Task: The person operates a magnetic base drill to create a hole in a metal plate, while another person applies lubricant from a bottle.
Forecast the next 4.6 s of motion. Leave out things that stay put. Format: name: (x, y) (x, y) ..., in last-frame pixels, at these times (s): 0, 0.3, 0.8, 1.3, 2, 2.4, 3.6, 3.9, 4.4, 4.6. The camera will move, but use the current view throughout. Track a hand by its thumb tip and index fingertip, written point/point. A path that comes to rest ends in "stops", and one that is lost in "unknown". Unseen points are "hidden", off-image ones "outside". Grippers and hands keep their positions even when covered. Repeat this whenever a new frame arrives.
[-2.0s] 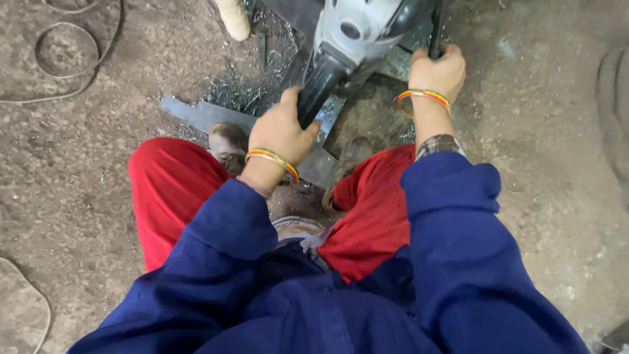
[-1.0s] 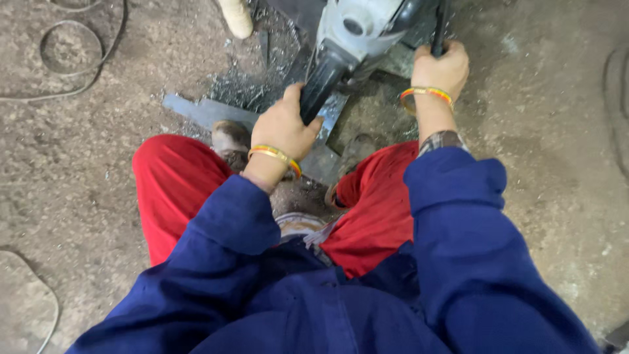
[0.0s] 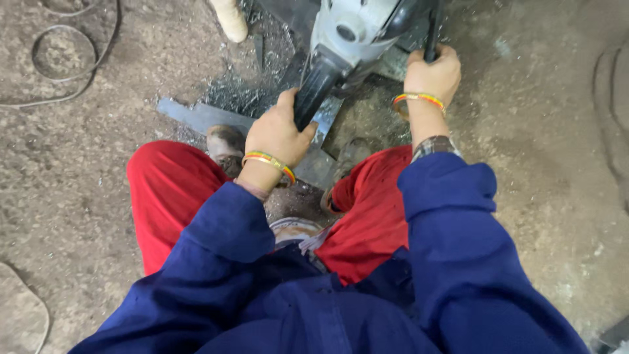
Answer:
grey magnetic base drill: (355, 33) (354, 36) (355, 31) (363, 19) (357, 31) stops
right hand: (424, 49)/(437, 45) (420, 52)/(430, 51) (422, 48)/(436, 45) (420, 55)/(420, 65) (413, 58)/(416, 67) (416, 59)/(418, 67) stops

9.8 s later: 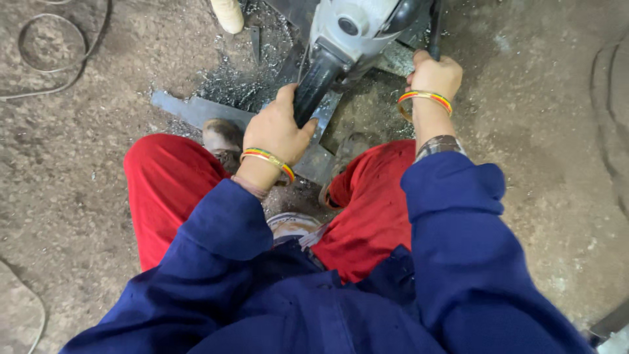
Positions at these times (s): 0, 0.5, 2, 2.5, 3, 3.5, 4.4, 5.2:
grey magnetic base drill: (357, 28) (354, 24) (353, 21) (354, 9) (346, 18) (350, 24) (392, 28) (386, 23)
left hand: (316, 118)/(295, 81) (315, 118)/(293, 82) (312, 114)/(291, 78) (309, 115)/(282, 78) (310, 118)/(286, 81) (308, 121)/(287, 86) (318, 129)/(306, 102) (321, 125)/(310, 96)
right hand: (420, 51)/(417, 62) (422, 45)/(421, 57) (417, 49)/(417, 61) (410, 43)/(431, 36) (416, 53)/(415, 55) (410, 46)/(417, 49) (433, 77)/(439, 72) (441, 63)/(436, 57)

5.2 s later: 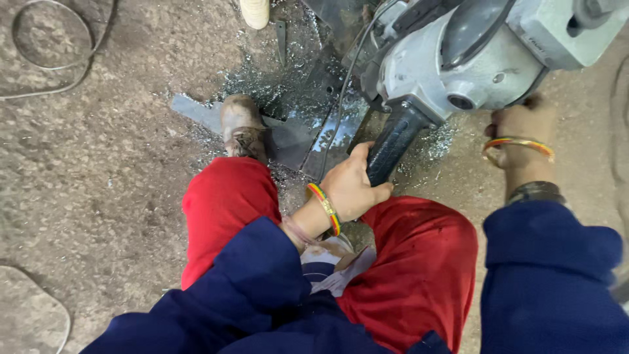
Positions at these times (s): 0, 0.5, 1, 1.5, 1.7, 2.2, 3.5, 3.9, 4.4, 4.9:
grey magnetic base drill: (470, 67) (469, 60) (458, 62) (471, 57) (471, 55) (450, 55) (444, 68) (444, 72) (448, 64) (454, 51)
left hand: (394, 186)/(375, 143) (391, 181)/(373, 138) (385, 180)/(369, 138) (389, 185)/(370, 140) (387, 187)/(367, 141) (377, 195)/(366, 153) (378, 188)/(372, 151) (378, 191)/(372, 154) (375, 189)/(368, 150) (378, 184)/(370, 149)
right hand: (512, 107)/(507, 99) (503, 102)/(505, 91) (495, 101)/(494, 96) (502, 94)/(504, 98) (500, 92)/(504, 97) (490, 94)/(492, 101) (493, 90)/(497, 90) (496, 94)/(499, 94) (496, 91)/(502, 90) (500, 85)/(501, 86)

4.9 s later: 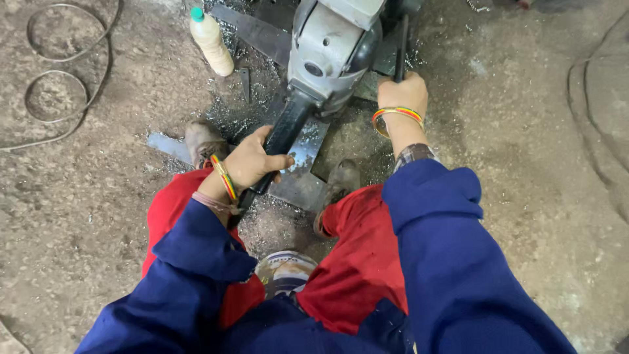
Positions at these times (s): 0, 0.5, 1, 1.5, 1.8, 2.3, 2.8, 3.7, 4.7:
left hand: (289, 163)/(285, 139) (290, 158)/(278, 125) (284, 157)/(265, 127) (285, 155)/(265, 127) (285, 155)/(265, 128) (287, 156)/(265, 128) (289, 154)/(269, 127) stops

